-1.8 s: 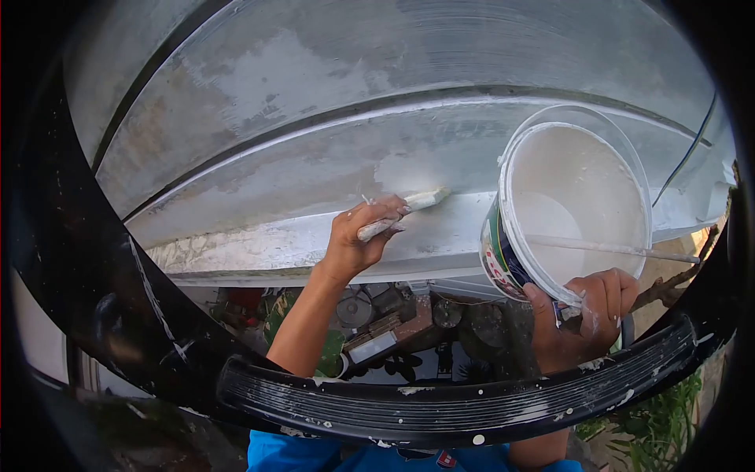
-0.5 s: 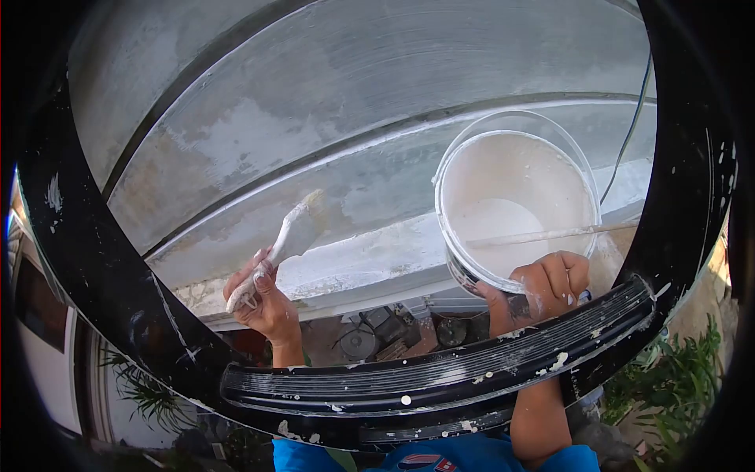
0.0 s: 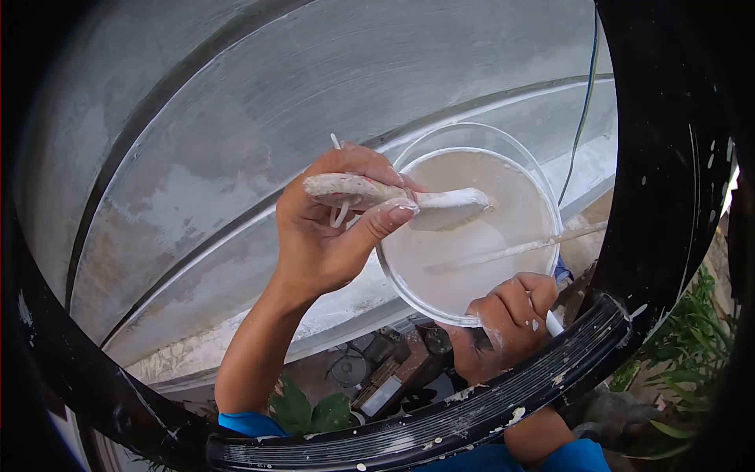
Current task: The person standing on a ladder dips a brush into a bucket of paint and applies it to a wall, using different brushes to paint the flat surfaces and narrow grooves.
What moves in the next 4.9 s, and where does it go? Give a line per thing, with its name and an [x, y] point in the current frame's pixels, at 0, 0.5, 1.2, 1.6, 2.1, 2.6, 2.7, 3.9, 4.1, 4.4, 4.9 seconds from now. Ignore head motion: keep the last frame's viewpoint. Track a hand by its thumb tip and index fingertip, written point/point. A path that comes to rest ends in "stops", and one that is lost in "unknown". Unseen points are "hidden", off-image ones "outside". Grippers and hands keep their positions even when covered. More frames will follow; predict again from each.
white paint-covered paintbrush: [407, 201] [454, 216] [453, 222] [448, 207] [441, 195] [415, 207] [421, 200] [232, 297] [244, 294] [322, 267] [186, 332]
white paint bucket with stirring stick: [470, 237] [474, 237] [474, 237] [476, 236] [479, 235] [479, 237] [479, 236] [458, 241] stops
left hand: [407, 214]/[402, 183] [463, 234]/[462, 214] [452, 235]/[450, 215] [444, 213]/[440, 192] [438, 210]/[433, 186] [415, 179]/[392, 166] [417, 174]/[389, 162] [241, 301]/[224, 301] [257, 298]/[242, 299] [335, 276]/[320, 270] [193, 333]/[185, 335]
right hand: [458, 332]/[472, 319] [457, 328]/[472, 316] [456, 326]/[470, 315] [459, 328]/[473, 316] [462, 328]/[481, 316] [461, 327]/[481, 316] [457, 330]/[481, 315] [451, 322]/[474, 313] [451, 322]/[474, 313] [450, 317]/[476, 310] [448, 314]/[473, 309]

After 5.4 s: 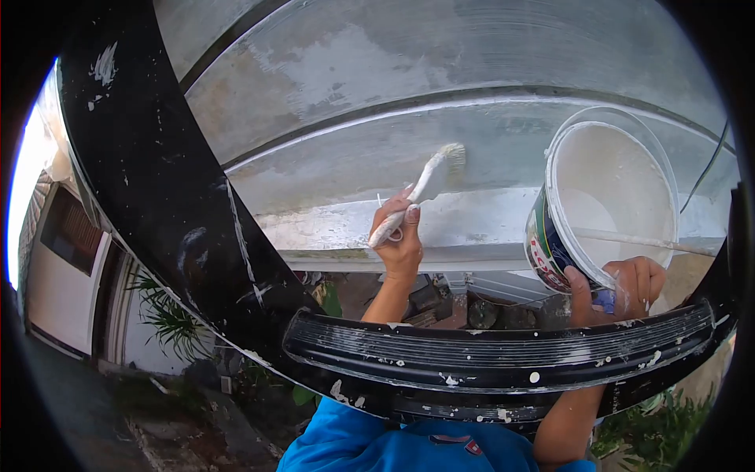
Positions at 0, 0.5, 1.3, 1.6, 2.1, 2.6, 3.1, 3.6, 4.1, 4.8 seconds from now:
white paint-covered paintbrush: [416, 194] [388, 206] [357, 217] [473, 218] [306, 222] [399, 220] [406, 217] [331, 227] [458, 212] [321, 191]
left hand: [415, 206]/[406, 202] [406, 214]/[398, 212] [368, 220]/[363, 220] [478, 234]/[473, 230] [315, 227]/[312, 226] [399, 239]/[399, 235] [421, 225]/[413, 226] [338, 232]/[331, 234] [469, 229]/[459, 231] [332, 190]/[326, 194]

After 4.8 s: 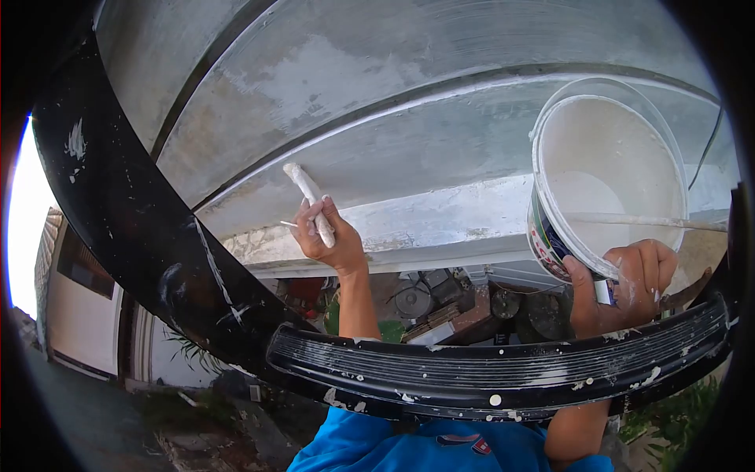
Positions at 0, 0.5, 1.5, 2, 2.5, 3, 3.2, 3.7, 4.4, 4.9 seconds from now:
white paint-covered paintbrush: [314, 202] [317, 207] [315, 216] [484, 177] [456, 187] [450, 169] [450, 182] [363, 193] [398, 161] [343, 198]
left hand: [324, 200]/[320, 204] [319, 217]/[309, 220] [317, 224]/[309, 227] [492, 201]/[493, 206] [472, 196]/[463, 200] [463, 182]/[454, 183] [458, 191]/[451, 192] [370, 206]/[360, 210] [396, 176]/[380, 174] [346, 211]/[334, 213]

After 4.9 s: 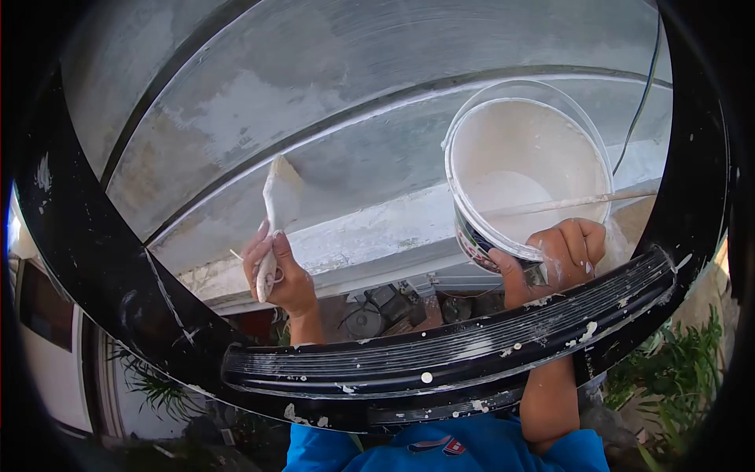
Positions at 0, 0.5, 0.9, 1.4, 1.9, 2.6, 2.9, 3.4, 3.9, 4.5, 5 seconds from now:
white paint-covered paintbrush: [276, 224] [289, 225] [383, 234] [265, 250] [408, 134] [276, 180] [332, 162] [282, 175] [322, 175] [208, 219] [269, 197]
white paint bucket with stirring stick: [528, 185] [524, 184] [520, 186] [526, 184] [533, 191] [533, 190] [533, 191] [523, 192] stops
left hand: [280, 237]/[269, 239] [290, 238]/[280, 237] [387, 247]/[376, 241] [271, 265]/[261, 266] [414, 158]/[420, 145] [277, 192]/[278, 187] [334, 179]/[332, 173] [286, 184]/[286, 177] [322, 192]/[333, 181] [213, 226]/[209, 222] [275, 217]/[278, 203]
right hand: [507, 259]/[530, 255] [503, 255]/[527, 253] [502, 254]/[527, 253] [506, 258]/[529, 256] [507, 269]/[537, 270] stops

